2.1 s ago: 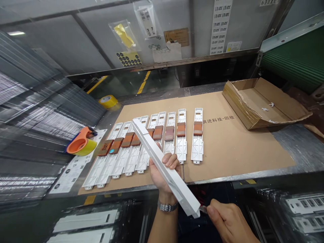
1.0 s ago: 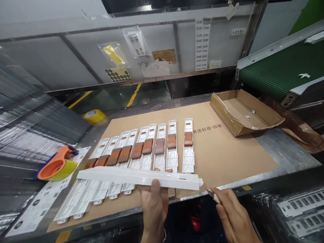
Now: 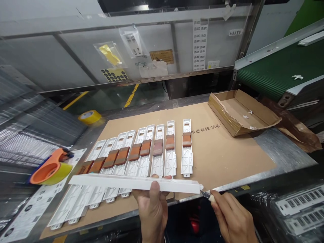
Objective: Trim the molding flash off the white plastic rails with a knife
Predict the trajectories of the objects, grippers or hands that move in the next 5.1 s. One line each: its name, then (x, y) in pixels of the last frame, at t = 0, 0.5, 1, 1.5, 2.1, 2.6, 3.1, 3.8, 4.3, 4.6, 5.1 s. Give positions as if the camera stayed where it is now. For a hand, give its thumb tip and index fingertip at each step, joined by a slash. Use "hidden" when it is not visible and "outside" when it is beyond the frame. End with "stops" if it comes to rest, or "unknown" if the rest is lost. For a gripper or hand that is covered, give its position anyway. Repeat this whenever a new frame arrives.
long white plastic rail: (136, 183) (170, 183) (126, 185) (157, 172) (160, 171) (161, 170) (153, 162) (137, 182) (136, 182) (135, 182) (179, 179)
utility knife: (209, 196) (230, 185) (235, 192) (207, 210) (195, 214) (195, 215) (203, 219) (198, 201) (197, 201) (200, 200) (223, 185)
left hand: (158, 181)/(145, 177) (165, 196)/(178, 192) unknown
right hand: (214, 204)/(211, 192) (223, 183)/(222, 172) (216, 189)/(213, 180) (208, 214)/(206, 226) (200, 213)/(208, 227) (199, 212)/(208, 227) (204, 220)/(207, 232) (204, 209)/(198, 197) (202, 209)/(198, 196) (207, 205)/(204, 192) (225, 193)/(221, 182)

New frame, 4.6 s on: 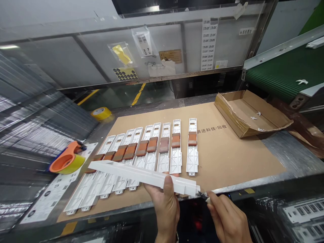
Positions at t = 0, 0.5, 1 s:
long white plastic rail: (144, 176) (186, 176) (215, 173)
utility knife: (206, 198) (229, 185) (245, 171)
left hand: (167, 175)/(150, 168) (187, 184)/(183, 168) (216, 190)/(206, 169)
right hand: (213, 203)/(210, 190) (231, 193)/(227, 182) (246, 178)/(243, 169)

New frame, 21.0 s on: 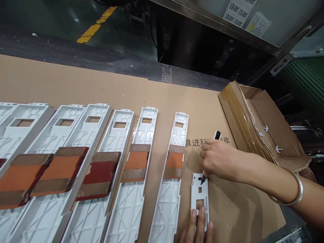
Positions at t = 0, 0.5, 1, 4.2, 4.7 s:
utility knife: (210, 159) (231, 164) (245, 198) (220, 171) (220, 168)
right hand: (206, 169)/(212, 169) (217, 169)/(223, 173) (247, 193)/(247, 207) (216, 177)/(220, 180) (217, 175)/(222, 183)

